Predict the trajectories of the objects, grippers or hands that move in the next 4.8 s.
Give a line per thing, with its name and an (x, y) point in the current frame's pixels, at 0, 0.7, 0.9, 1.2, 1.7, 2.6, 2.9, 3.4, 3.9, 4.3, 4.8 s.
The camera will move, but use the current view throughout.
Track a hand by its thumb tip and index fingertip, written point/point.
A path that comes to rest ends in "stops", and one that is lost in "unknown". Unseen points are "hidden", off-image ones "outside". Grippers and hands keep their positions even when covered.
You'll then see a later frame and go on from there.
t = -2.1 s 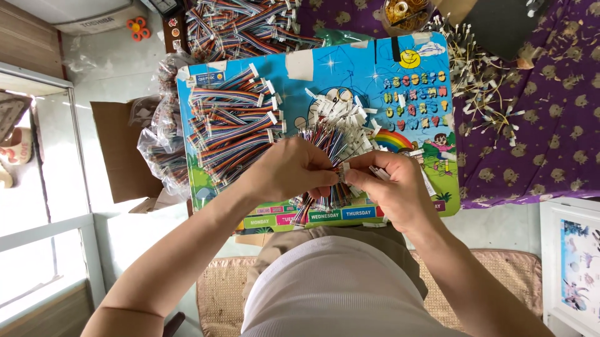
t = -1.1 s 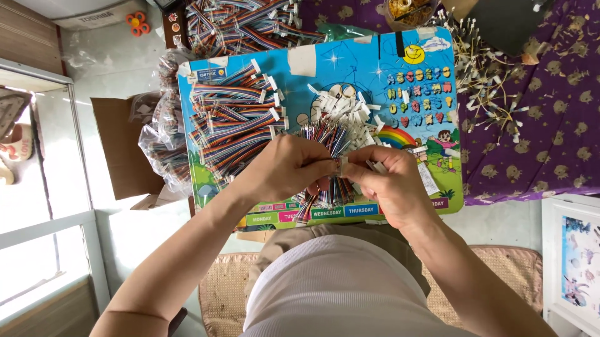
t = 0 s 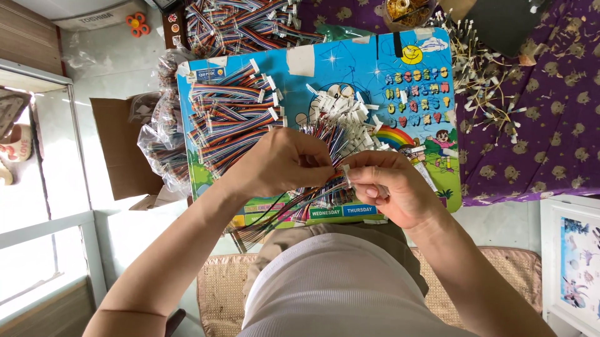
multicolored ribbon cable: (291, 206) (288, 198) (290, 192) (288, 189) (289, 185) (286, 171) (288, 185) (286, 177) (291, 168) (286, 173) (285, 173)
left hand: (332, 172)/(328, 180) (337, 171)/(325, 179) (335, 168)/(325, 179) (325, 164)/(327, 175) (325, 163)/(326, 178) (329, 161)/(329, 168) (327, 165)/(331, 174) (330, 166)/(329, 183) (333, 166)/(325, 164) (335, 166)/(327, 167) (331, 168)/(328, 176)
right hand: (353, 175)/(343, 167) (349, 178)/(340, 171) (344, 180)/(339, 173) (348, 175)/(339, 168) (343, 173)/(338, 165) (341, 174)/(339, 166) (340, 175)/(338, 169) (343, 177)/(338, 168) (345, 169)/(341, 160) (346, 171)/(343, 163) (341, 169)/(339, 159)

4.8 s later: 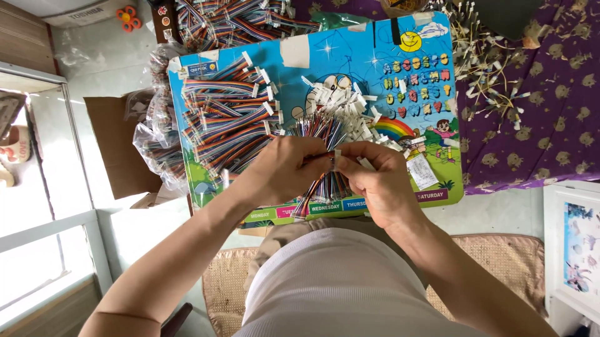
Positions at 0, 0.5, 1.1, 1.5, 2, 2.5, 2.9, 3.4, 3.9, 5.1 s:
multicolored ribbon cable: (279, 168) (281, 169) (247, 165) stops
white plastic connector: (337, 158) (336, 157) (278, 149) stops
multicolored ribbon cable: hidden hidden hidden (322, 176) (334, 160) (375, 163) (344, 155) (335, 168) (337, 214) (326, 192)
handful of white connectors: (367, 164) (364, 163) (387, 170) hidden hidden hidden hidden hidden hidden hidden
left hand: (326, 162)/(323, 170) (323, 162)/(322, 166) (308, 212)/(287, 209) (316, 215)/(305, 220) (351, 194)/(353, 203) (371, 206)/(374, 201) (364, 164)/(354, 184) (325, 108)/(337, 122) (376, 192)/(353, 214) (357, 174)/(362, 178)
right hand: (337, 163)/(334, 153) (336, 159)/(333, 152) (375, 142)/(361, 146) (338, 203)/(338, 209) (358, 201)/(362, 222) (363, 213)/(370, 229) (346, 221)/(359, 243) (340, 230)/(366, 255) (376, 167)/(364, 167) (374, 157)/(361, 166)

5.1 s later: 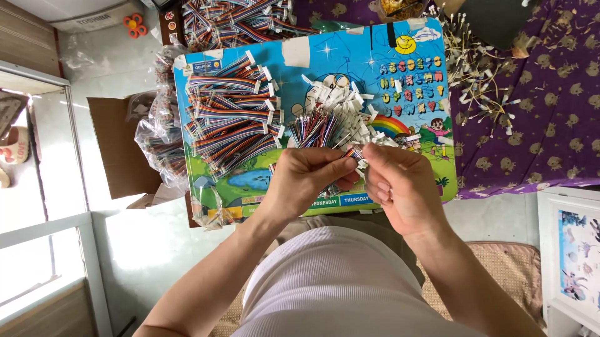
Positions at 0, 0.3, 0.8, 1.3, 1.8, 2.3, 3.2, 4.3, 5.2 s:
multicolored ribbon cable: (323, 183) (317, 178) (304, 201) (305, 206) (304, 203) (302, 198) stops
handful of white connectors: hidden (383, 178) (382, 191) (382, 203) (388, 201) hidden hidden hidden (385, 186)
left hand: (353, 164)/(358, 168) (342, 164)/(347, 168) (348, 194)/(351, 193) (346, 202)/(348, 198) (348, 201)/(347, 200) (343, 197)/(344, 195) (342, 193)/(342, 193) (346, 196)/(346, 196) (344, 195)/(347, 197)
right hand: (369, 150)/(357, 159) (374, 164)/(352, 139) (356, 188)/(346, 172) (363, 189)/(351, 181) (367, 185)/(356, 176) (365, 187)/(351, 177) (357, 182)/(351, 178) (359, 187)/(356, 183) (358, 191)/(351, 186)

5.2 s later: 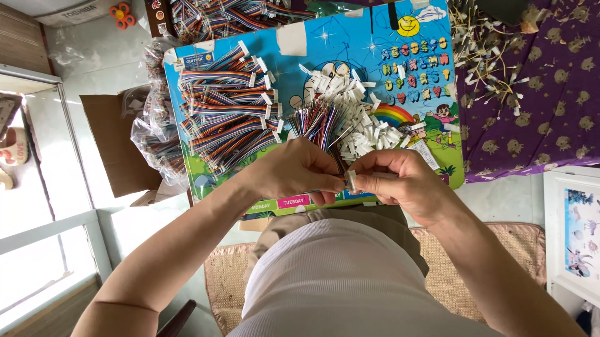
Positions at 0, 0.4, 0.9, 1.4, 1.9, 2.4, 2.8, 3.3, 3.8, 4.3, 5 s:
white plastic connector: (352, 180) (352, 179) (349, 177) (350, 180) (347, 182) (344, 174) (341, 173) (341, 169) (345, 167) (341, 172) (339, 170)
handful of white connectors: (384, 175) (384, 175) (382, 175) (381, 175) (378, 174) (375, 174) (371, 171) (371, 169) hidden hidden hidden
left hand: (342, 187)/(345, 188) (342, 189)/(343, 191) (338, 189)/(338, 194) (340, 188)/(338, 194) (337, 190)/(337, 196) (337, 176)/(336, 189) (331, 176)/(335, 188) (326, 166)/(326, 175) (330, 166)/(320, 172) (330, 170)/(322, 179) (327, 161)/(325, 174)
right hand: (357, 181)/(349, 176) (355, 183)/(348, 177) (354, 178)/(349, 173) (352, 181)/(351, 175) (352, 183)/(348, 176) (344, 175)/(343, 169) (340, 171)/(339, 165) (344, 171)/(338, 162) (347, 171)/(344, 163) (345, 176)/(338, 168) (342, 170)/(336, 162)

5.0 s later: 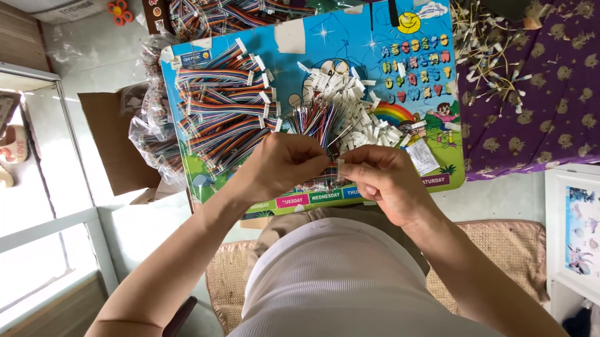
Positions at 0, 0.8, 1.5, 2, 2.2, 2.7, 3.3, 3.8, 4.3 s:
multicolored ribbon cable: (291, 187) (292, 189) (290, 189) (288, 185) (284, 183) (282, 171) (281, 172) (276, 175) (238, 143)
white plastic connector: (339, 169) (346, 168) (344, 173) (343, 171) (337, 174) (341, 167) (338, 159) (327, 161) (273, 127)
handful of white connectors: hidden hidden hidden (373, 165) (369, 170) (373, 166) (368, 162) (381, 168) (392, 172)
left hand: (327, 160)/(325, 173) (322, 158)/(326, 163) (334, 171)/(317, 185) (330, 163)/(331, 176) (325, 166)/(329, 174) (331, 163)/(327, 177) (328, 167)/(323, 171) (317, 171)/(313, 173) (271, 130)/(266, 115)
right hand: (342, 169)/(336, 162) (352, 167)/(342, 160) (347, 174)/(341, 164) (344, 172)/(338, 162) (338, 177)/(334, 168) (340, 166)/(338, 157) (339, 163)/(337, 153) (331, 165)/(327, 156) (381, 146)/(373, 138)

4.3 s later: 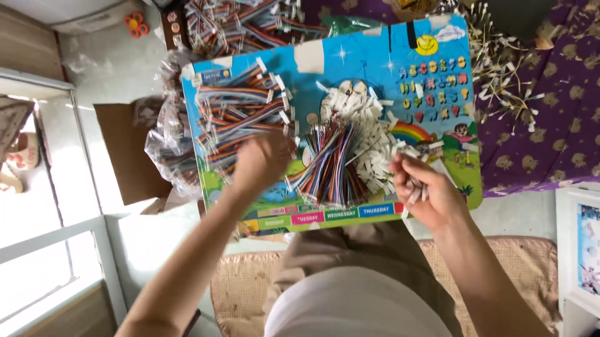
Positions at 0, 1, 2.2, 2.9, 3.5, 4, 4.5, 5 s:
multicolored ribbon cable: (262, 157) (294, 187) stops
white plastic connector: (296, 142) (321, 169) stops
multicolored ribbon cable: hidden (338, 157) (385, 222) (394, 220) (397, 222) (383, 214) (378, 220) (370, 214)
handful of white connectors: (415, 190) hidden hidden hidden hidden hidden hidden (429, 192)
left hand: (294, 145)/(289, 130) (369, 172)/(359, 190) (416, 199)/(392, 229) (427, 200)/(401, 228) (410, 196)/(406, 211) (409, 179)/(411, 182) (415, 185)/(417, 194) (396, 186)/(398, 190)
right hand: (404, 164)/(396, 156) (352, 221)/(356, 227) (408, 165)/(394, 189) (421, 169)/(410, 190) (417, 169)/(400, 171) (422, 145)/(415, 187) (413, 160)/(405, 176) (410, 178)/(393, 149)

